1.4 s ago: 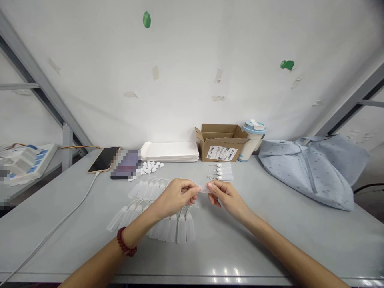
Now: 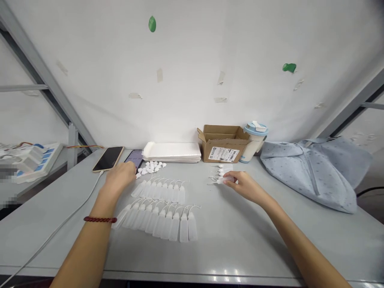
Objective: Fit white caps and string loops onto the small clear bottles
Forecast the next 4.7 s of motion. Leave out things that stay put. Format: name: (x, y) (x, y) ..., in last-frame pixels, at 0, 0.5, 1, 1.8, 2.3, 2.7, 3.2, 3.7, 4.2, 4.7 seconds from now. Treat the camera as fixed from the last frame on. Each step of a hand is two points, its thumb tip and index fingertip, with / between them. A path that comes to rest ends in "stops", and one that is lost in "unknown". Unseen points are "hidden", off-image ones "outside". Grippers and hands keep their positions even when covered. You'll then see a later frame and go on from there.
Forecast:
small clear bottle with string loop: (182, 194) (182, 194) (182, 194) (184, 195) (197, 184) (199, 188) (202, 189) (207, 191) stops
small white cap: hidden hidden hidden (181, 176) (185, 175) (194, 183) (195, 183) (198, 187) stops
left hand: (131, 176)/(134, 174) (132, 178)/(134, 178) (130, 179)/(133, 180) (182, 178)/(181, 178) (187, 175)/(186, 174) (197, 182)/(197, 179) (197, 184)/(196, 183) (200, 184)/(200, 195) (202, 192)/(200, 188) (202, 183)/(198, 200)
right hand: (225, 180)/(222, 180) (228, 183)/(226, 182) (226, 180)/(224, 177) (187, 195)/(180, 196) (198, 193)/(194, 194) (200, 201)/(200, 205) (206, 189)/(208, 194) (209, 184)/(212, 189) stops

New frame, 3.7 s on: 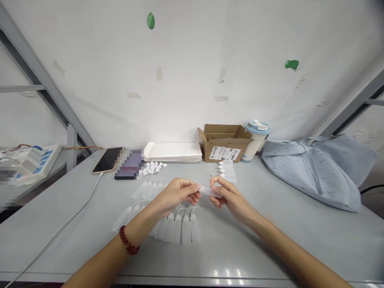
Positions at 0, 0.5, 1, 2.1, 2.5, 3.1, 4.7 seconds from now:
small clear bottle with string loop: (209, 191) (209, 191) (208, 193) (208, 189) (207, 188) (207, 189) (218, 183)
small white cap: (200, 188) (201, 189) (201, 191) (200, 188) (201, 186) (201, 188) (211, 182)
left hand: (202, 185)/(202, 196) (204, 193)/(202, 189) (204, 184)/(201, 201) (203, 188)/(202, 197) (202, 182)/(202, 197) (203, 190)/(202, 198) (141, 174)/(142, 173)
right hand: (212, 185)/(214, 189) (211, 183)/(214, 190) (211, 185)/(214, 192) (209, 189)/(207, 192) (210, 187)/(206, 189) (211, 183)/(220, 199) (217, 183)/(214, 182)

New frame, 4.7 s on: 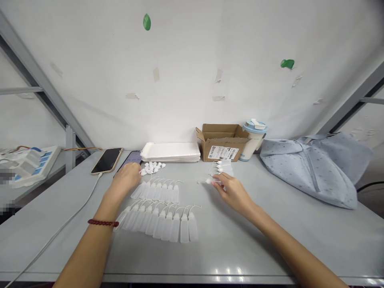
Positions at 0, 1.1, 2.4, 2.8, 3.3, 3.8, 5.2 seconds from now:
small clear bottle with string loop: (215, 182) (230, 183) (234, 187) stops
small clear bottle with string loop: (176, 194) (176, 194) (197, 185) (199, 187) (201, 193) (207, 195) (204, 186)
small white cap: (208, 181) (224, 183) (223, 185) hidden hidden hidden hidden
small white cap: hidden (146, 172) (181, 177) (192, 183) (194, 189) (197, 193) (195, 185)
left hand: (139, 174)/(141, 173) (143, 175)/(144, 174) (184, 177)/(184, 179) (194, 184)/(197, 181) (196, 188)/(197, 198) (200, 194)/(201, 197) (195, 179)/(195, 195)
right hand: (215, 182)/(212, 181) (231, 183)/(227, 179) (198, 189)/(194, 192) (203, 191)/(204, 195) (205, 196)/(208, 198) (207, 192)/(208, 194) (206, 188)/(202, 182)

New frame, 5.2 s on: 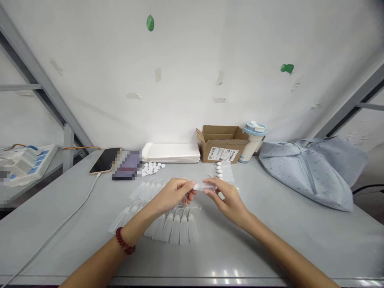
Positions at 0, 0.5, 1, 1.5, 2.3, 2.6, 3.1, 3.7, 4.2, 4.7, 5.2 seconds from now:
small clear bottle with string loop: (205, 187) (204, 186) (205, 189) (206, 187) (205, 189) (205, 187) (229, 187) (230, 190) (232, 191) stops
small clear bottle with string loop: hidden hidden hidden hidden hidden hidden (169, 195) (169, 195) (169, 195) (170, 198) (196, 182)
small white cap: (195, 186) (198, 185) (196, 188) (199, 187) (198, 189) (200, 186) (224, 186) (225, 189) stops
small white cap: hidden hidden hidden hidden hidden hidden hidden hidden (148, 170) (171, 169) (178, 172)
left hand: (196, 181)/(195, 196) (198, 185)/(197, 195) (198, 183)/(192, 201) (199, 186)/(200, 195) (199, 189)/(198, 195) (194, 186)/(195, 189) (135, 171)/(140, 166) (137, 177)/(142, 174) (153, 171)/(151, 172) (176, 170)/(172, 171) (181, 172)/(179, 174)
right hand: (207, 190)/(202, 184) (209, 184)/(206, 194) (207, 191)/(202, 186) (208, 187)/(204, 189) (208, 184)/(207, 196) (209, 182)/(208, 191) (228, 177)/(224, 175) (231, 182)/(228, 178) (212, 187)/(206, 185) (174, 197)/(166, 197) (195, 187)/(189, 190)

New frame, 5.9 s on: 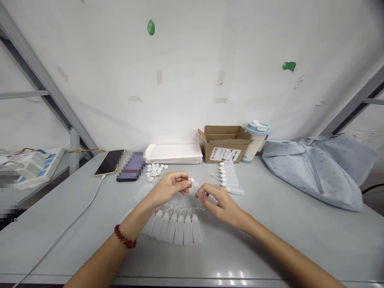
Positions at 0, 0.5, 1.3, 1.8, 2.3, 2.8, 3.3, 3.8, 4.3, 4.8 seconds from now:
small clear bottle with string loop: (196, 186) (201, 191) (206, 191) (205, 189) (206, 191) (204, 187) (204, 185) (204, 188) stops
small white cap: (191, 181) (194, 184) (197, 189) stops
left hand: (194, 182)/(194, 181) (196, 185)/(196, 187) (199, 186)/(194, 202) (200, 186)/(198, 199) (201, 193)/(200, 192) (197, 181)/(192, 197) (199, 183)/(198, 197) (200, 187)/(196, 201) (200, 184)/(197, 198) (200, 184)/(193, 200)
right hand: (205, 199)/(201, 203) (207, 191)/(208, 192) (206, 185)/(210, 188) (206, 182)/(212, 189) (205, 183)/(212, 190) (202, 191)/(203, 186) (206, 183)/(202, 186) (207, 182)/(204, 192) (207, 179)/(212, 194) (205, 186)/(203, 192)

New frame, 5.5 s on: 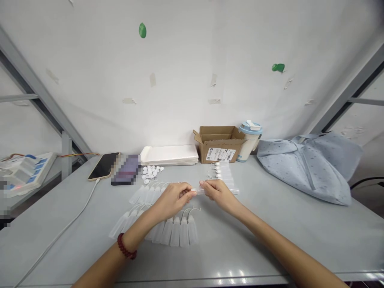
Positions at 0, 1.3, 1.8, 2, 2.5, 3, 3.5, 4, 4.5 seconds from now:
small clear bottle with string loop: (200, 191) (224, 165) stops
small clear bottle with string loop: hidden (163, 196) (163, 196) (163, 196) (164, 196) (186, 191) (191, 184) (192, 190) (197, 188)
small white cap: (194, 191) (217, 165) stops
small white cap: hidden hidden hidden (150, 173) (159, 169) (175, 172) (183, 182) (189, 187) (191, 188)
left hand: (196, 192)/(194, 198) (145, 177)/(147, 177) (144, 180)/(147, 179) (146, 177)/(148, 172) (157, 170)/(158, 166) (176, 172)/(178, 173) (187, 182)/(186, 181) (192, 187)/(190, 187) (192, 189)/(191, 187)
right hand: (200, 180)/(213, 193) (221, 165)/(215, 162) (201, 184)/(194, 180) (183, 196)/(175, 191) (168, 197)/(162, 195) (185, 190)/(181, 190) (197, 195)/(188, 195) (202, 201)/(189, 203) (199, 187)/(204, 189)

